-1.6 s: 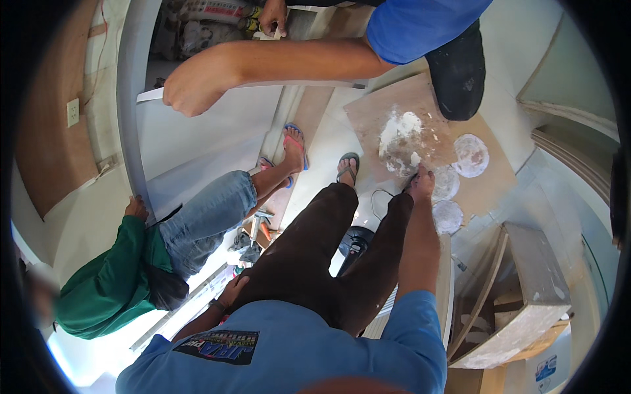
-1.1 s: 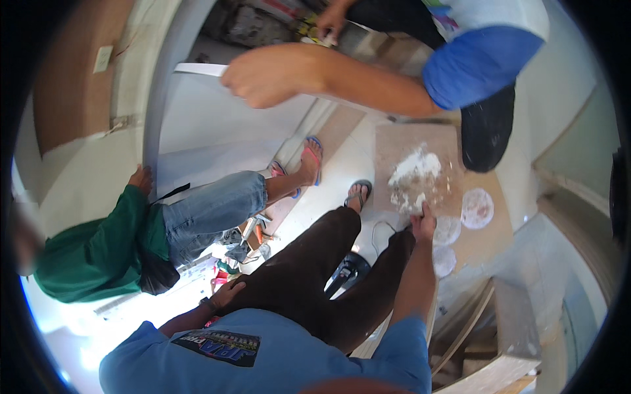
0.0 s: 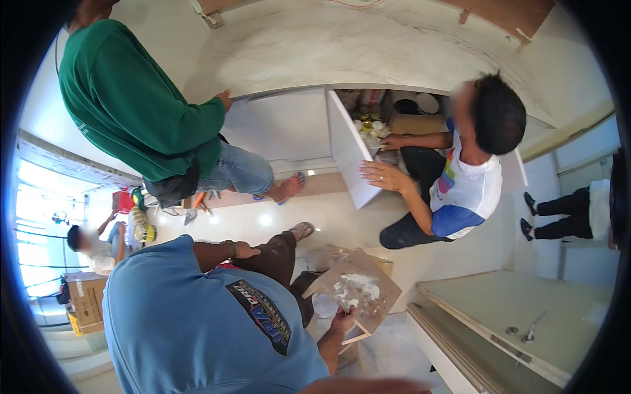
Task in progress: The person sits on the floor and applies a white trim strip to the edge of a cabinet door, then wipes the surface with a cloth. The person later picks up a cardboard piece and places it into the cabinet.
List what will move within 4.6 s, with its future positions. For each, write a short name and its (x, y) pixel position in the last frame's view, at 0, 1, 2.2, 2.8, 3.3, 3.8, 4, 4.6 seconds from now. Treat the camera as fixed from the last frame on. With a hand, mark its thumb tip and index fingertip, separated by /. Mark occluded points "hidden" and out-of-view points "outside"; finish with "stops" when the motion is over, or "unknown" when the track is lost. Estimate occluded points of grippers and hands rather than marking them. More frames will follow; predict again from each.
small wooden stool with white stains: (355, 291) (357, 302) (362, 308) (378, 270) (392, 247) (395, 242) (394, 235) (391, 232)
left hand: (259, 252)/(247, 252) (263, 224)/(261, 225) (271, 208)/(271, 209) (290, 188)/(289, 191) (276, 195)/(275, 198) (288, 193)/(289, 195) (287, 201)/(287, 202) (285, 195)/(285, 201)
right hand: (352, 306)/(352, 302) (359, 312)/(358, 308) (358, 320)/(354, 320) (368, 288)/(365, 289) (382, 270)/(380, 272) (388, 261)/(389, 265) (389, 255)/(390, 259) (388, 253)/(388, 262)

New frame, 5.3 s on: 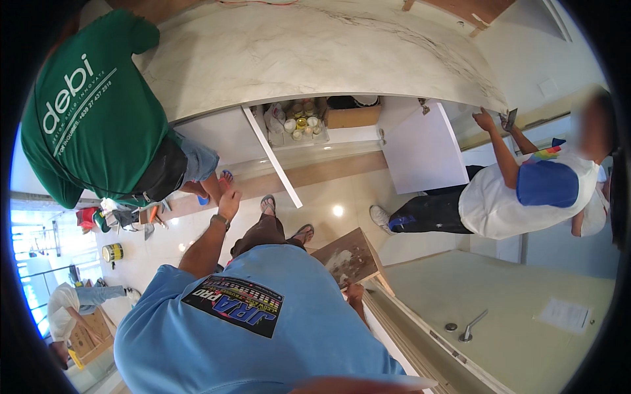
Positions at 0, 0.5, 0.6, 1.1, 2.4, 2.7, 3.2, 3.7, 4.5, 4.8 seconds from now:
small wooden stool with white stains: (347, 261) (360, 241) (361, 232) (360, 219) (370, 206) (370, 205) (371, 202) (361, 193) (354, 188) (354, 185)
white cabinet door: (273, 158) (273, 158) (273, 158) (273, 158) (270, 152) (265, 152) (261, 151) (264, 160) stops
left hand: (238, 192)/(239, 192) (263, 167)/(262, 161) (263, 165)/(261, 160) (264, 164)/(263, 161) (300, 206)/(300, 199) (295, 207)/(294, 202) (288, 211)/(282, 208) (307, 191)/(302, 187) (295, 182)/(293, 173) (263, 166)/(268, 161)
right hand: (346, 279)/(345, 284) (368, 258)/(369, 264) (369, 250)/(369, 258) (373, 235)/(372, 236) (389, 232)/(386, 229) (389, 231)/(386, 227) (387, 228)/(386, 223) (385, 222)/(382, 215) (377, 218)/(373, 212) (379, 217)/(374, 212)

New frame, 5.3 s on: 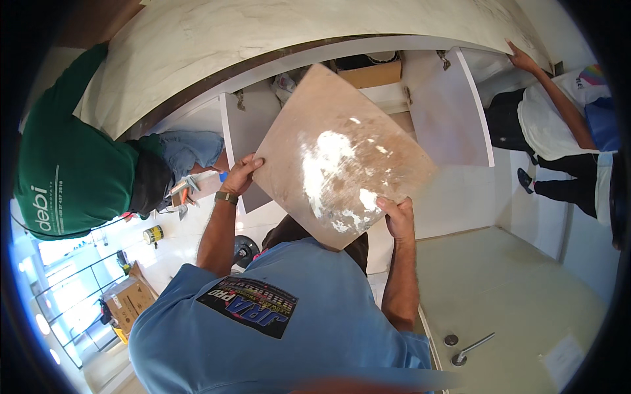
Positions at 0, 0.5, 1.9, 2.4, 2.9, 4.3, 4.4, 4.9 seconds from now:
small wooden stool with white stains: (340, 158) (324, 156) (301, 132) (284, 121) (282, 116) (271, 124) (267, 126) (259, 136)
left hand: (259, 161)/(268, 157) (263, 180)/(268, 178) (248, 209)/(255, 191) (240, 181)/(248, 166) (237, 171)/(242, 154) (218, 183)/(226, 167) (218, 184)/(225, 167) (209, 183)/(216, 170)
right hand: (377, 200)/(374, 193) (362, 191)/(359, 180) (400, 155)/(396, 146) (380, 132)/(377, 125) (373, 124)/(371, 115) (377, 118)/(364, 110) (382, 128)/(364, 117) (386, 162)/(372, 130)

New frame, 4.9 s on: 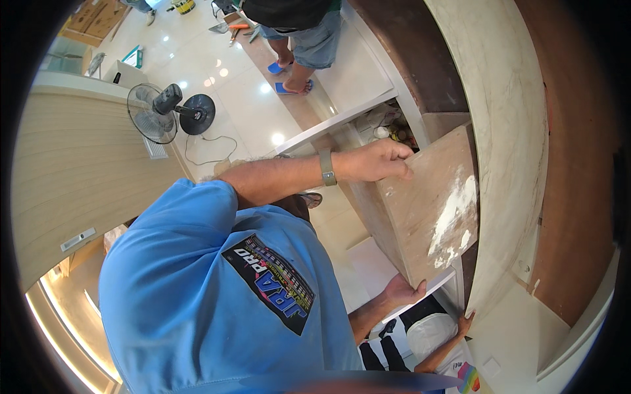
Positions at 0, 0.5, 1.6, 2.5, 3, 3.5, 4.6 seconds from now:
small wooden stool with white stains: (434, 202) (413, 193) (437, 158) hidden hidden hidden hidden
left hand: (412, 178)/(416, 177) (328, 126)/(342, 117) (424, 67)/(427, 75) (421, 24)/(424, 32) (416, 36)/(414, 40) (412, 58)/(410, 58) (411, 95)/(413, 91)
right hand: (424, 285)/(431, 262) (397, 279)/(410, 261) (467, 222)/(468, 204) (460, 173)/(460, 167) (438, 113)/(440, 113) (426, 87)/(424, 88) (332, 261)/(331, 260)

